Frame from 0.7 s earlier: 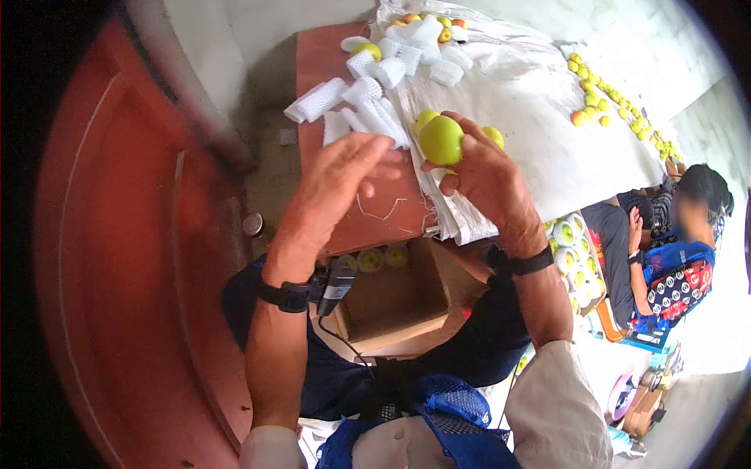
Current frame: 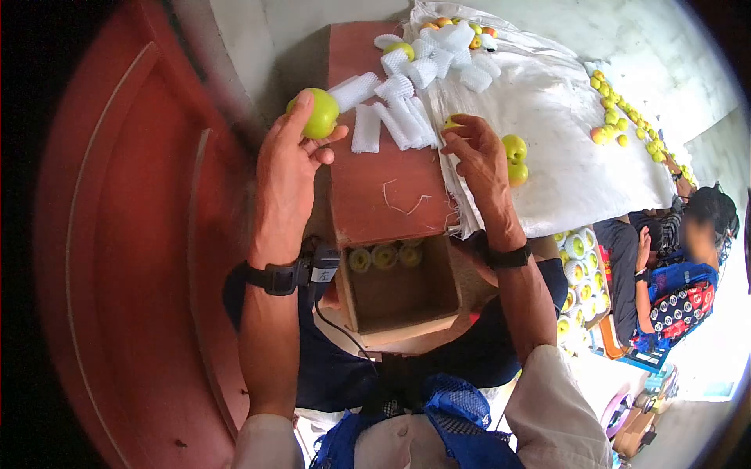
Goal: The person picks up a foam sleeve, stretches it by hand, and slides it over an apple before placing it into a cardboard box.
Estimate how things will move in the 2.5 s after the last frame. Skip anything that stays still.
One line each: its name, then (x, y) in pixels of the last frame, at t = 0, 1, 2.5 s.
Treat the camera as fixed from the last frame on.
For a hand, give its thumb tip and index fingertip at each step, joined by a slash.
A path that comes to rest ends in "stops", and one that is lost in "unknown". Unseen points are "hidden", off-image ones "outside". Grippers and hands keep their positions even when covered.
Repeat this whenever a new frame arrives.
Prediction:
green apple: (315, 113) hidden (461, 204)
white foam net sleeve: (366, 129) (358, 128) (534, 149)
right hand: (451, 138)/(452, 119) (363, 149)/(369, 140) (525, 162)/(519, 156)

